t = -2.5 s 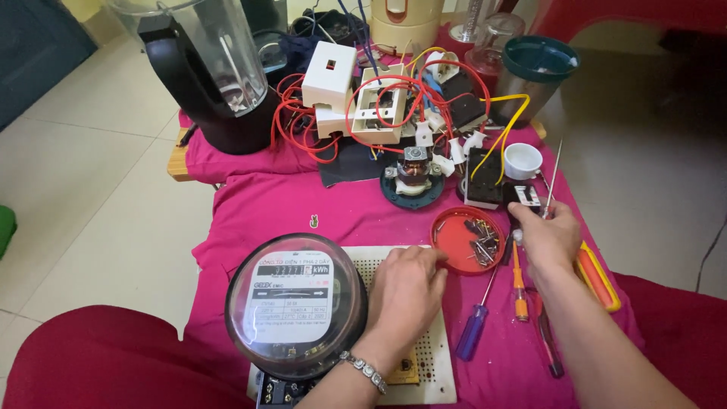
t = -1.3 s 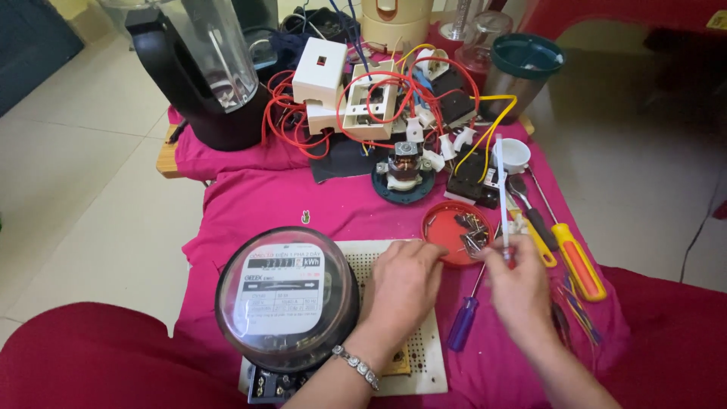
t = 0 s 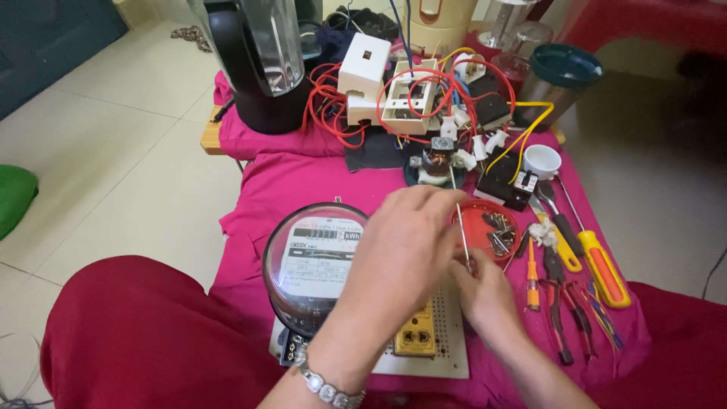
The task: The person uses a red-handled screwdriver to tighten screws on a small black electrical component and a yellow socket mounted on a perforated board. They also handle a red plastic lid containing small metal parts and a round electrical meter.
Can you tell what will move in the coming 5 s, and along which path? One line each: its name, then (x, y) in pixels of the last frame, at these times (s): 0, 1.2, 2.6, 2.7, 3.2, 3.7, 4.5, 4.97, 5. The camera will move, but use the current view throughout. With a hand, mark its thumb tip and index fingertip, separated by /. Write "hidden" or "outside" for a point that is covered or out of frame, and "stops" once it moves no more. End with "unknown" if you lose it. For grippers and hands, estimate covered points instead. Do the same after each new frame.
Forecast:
red-handled screwdriver: (465, 244) (437, 233) (429, 213) (431, 217) (453, 257) (456, 200) (391, 168) stops
round electric meter: (315, 267) (334, 268) (331, 197) (333, 197) (324, 197) stops
white perforated board: (445, 329) (383, 314) (358, 260) (359, 261) (409, 273) stops
yellow socket strip: (417, 327) (412, 308) (389, 256) (390, 258) (388, 253) (395, 249) (406, 242) (402, 250) (402, 250)
left hand: (454, 234)/(460, 197) (276, 233)/(299, 226) (303, 140)/(304, 156) (289, 134)/(293, 158) (369, 269)/(369, 243) (417, 253)/(414, 220) (398, 216)/(400, 213) (394, 221)/(397, 215) (394, 221)/(397, 215)
right hand: (454, 265)/(456, 258) (429, 257)/(425, 254) (416, 233)/(414, 228) (418, 237)/(417, 232) (449, 259)/(447, 224) (453, 238)/(428, 198) (452, 219)/(447, 198) (452, 233)/(446, 216) (452, 233)/(445, 216)

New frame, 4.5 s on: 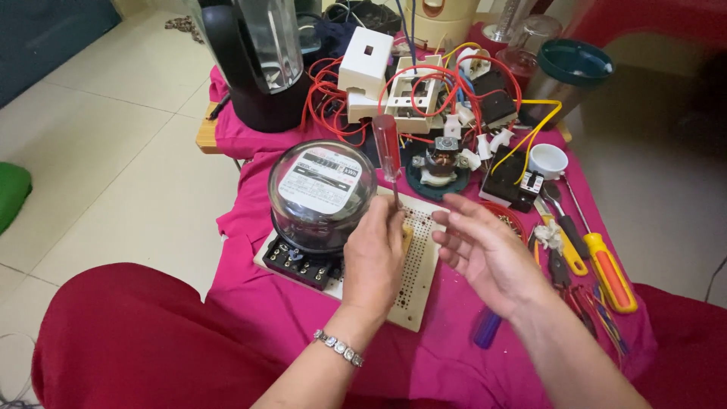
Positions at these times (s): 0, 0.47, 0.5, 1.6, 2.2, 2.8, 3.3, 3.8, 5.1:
red-handled screwdriver: (391, 165) (394, 164) (394, 164) (392, 173) (402, 172) (396, 173) (394, 210) (389, 160) (404, 165)
left hand: (398, 214)/(400, 211) (393, 219)/(397, 213) (393, 219)/(397, 213) (396, 229)/(395, 221) (398, 232)/(399, 225) (392, 240)/(393, 228) (393, 240)/(394, 227) stops
right hand: (453, 216)/(448, 195) (453, 231)/(447, 213) (453, 231)/(446, 213) (441, 237)/(433, 219) (416, 188)/(418, 171) (396, 104)/(381, 91) (397, 84)/(381, 162) (359, 159)/(387, 103) (390, 173)/(400, 136)

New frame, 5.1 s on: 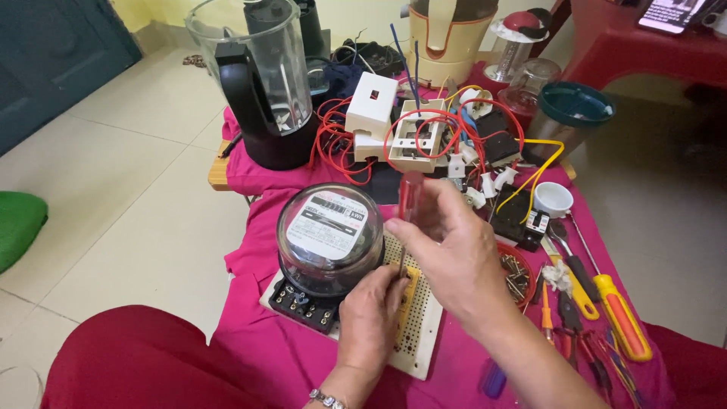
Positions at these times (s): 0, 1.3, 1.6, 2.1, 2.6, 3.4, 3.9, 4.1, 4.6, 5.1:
red-handled screwdriver: (408, 216) (402, 219) (406, 218) (411, 222) (426, 226) (417, 222) (414, 215) (411, 223) (420, 223) (420, 225)
left hand: (403, 287)/(400, 274) (404, 287)/(399, 273) (401, 289)/(399, 274) (401, 291)/(401, 273) (400, 293)/(401, 273) (398, 290)/(395, 290) (398, 286)/(389, 287) (397, 286)/(391, 290) stops
right hand: (394, 228)/(404, 192) (394, 234)/(397, 196) (391, 239)/(397, 211) (396, 238)/(395, 216) (405, 240)/(400, 203) (414, 241)/(411, 205) (415, 234)/(413, 192) (397, 242)/(401, 212) (404, 237)/(406, 216) (402, 242)/(413, 197)

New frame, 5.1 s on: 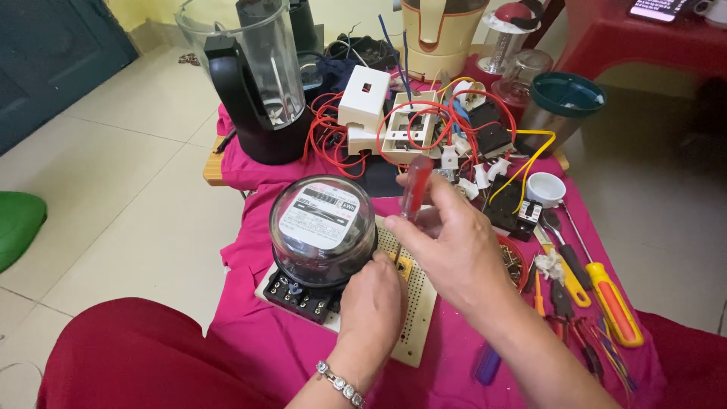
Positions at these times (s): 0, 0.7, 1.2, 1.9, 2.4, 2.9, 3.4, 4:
red-handled screwdriver: (410, 209) (412, 211) (423, 210) (435, 212) (457, 204) (516, 224) (472, 234) (409, 229)
yellow socket strip: (404, 270) (404, 271) (403, 270) (403, 271) (399, 273) (389, 292) (386, 293) (389, 287)
left hand: (389, 273)/(385, 280) (388, 273)/(384, 279) (389, 274)/(382, 275) (388, 274)/(382, 275) (396, 289)/(379, 273) (374, 314)/(362, 305) (389, 322)/(366, 293) (391, 319)/(375, 283)
right hand: (393, 226)/(403, 181) (401, 223)/(396, 196) (414, 227)/(419, 162) (430, 229)/(430, 171) (445, 220)/(460, 165) (507, 219)/(529, 208) (462, 233)/(480, 210) (395, 251)/(403, 203)

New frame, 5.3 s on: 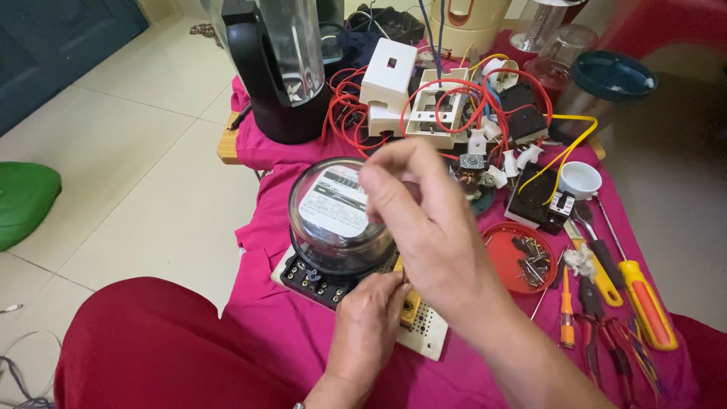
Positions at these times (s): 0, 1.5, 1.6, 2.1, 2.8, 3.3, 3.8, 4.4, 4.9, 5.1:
red-handled screwdriver: (407, 187) hidden hidden (386, 229) (411, 231) (416, 226) (421, 224) (429, 222) (423, 215) (424, 215)
yellow socket strip: (408, 301) (405, 318) (406, 316) (410, 301) (413, 300) (413, 291) (412, 291) (414, 284) stops
left hand: (404, 291)/(406, 278) (400, 299)/(402, 292) (400, 302)/(397, 306) (399, 296)/(401, 279) (407, 294)/(406, 285) (410, 292)/(403, 288) (407, 292)/(407, 284) (409, 294)/(407, 286) stops
right hand: (374, 179)/(368, 172) (358, 197)/(332, 212) (343, 221)/(316, 252) (373, 253)/(384, 213) (398, 258)/(414, 223) (404, 245)/(410, 219) (401, 245)/(399, 205) (413, 239)/(414, 185) (422, 234)/(415, 180) (420, 235)/(419, 192)

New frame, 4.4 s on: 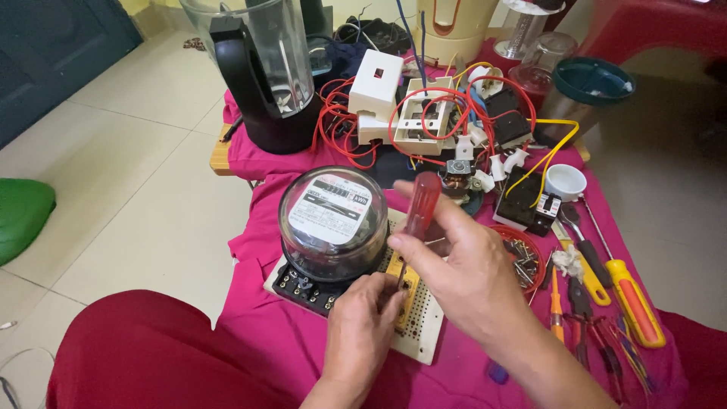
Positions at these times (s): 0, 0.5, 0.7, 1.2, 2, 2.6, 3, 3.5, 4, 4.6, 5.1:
right hand: (398, 245)/(398, 192) (407, 239)/(399, 187) (405, 241)/(404, 199) (399, 240)/(401, 185) (408, 245)/(397, 204) (401, 245)/(395, 217) (400, 239)/(401, 205) (400, 229)/(401, 198) (401, 236)/(396, 197) (416, 234)/(411, 180) (424, 237)/(419, 171)

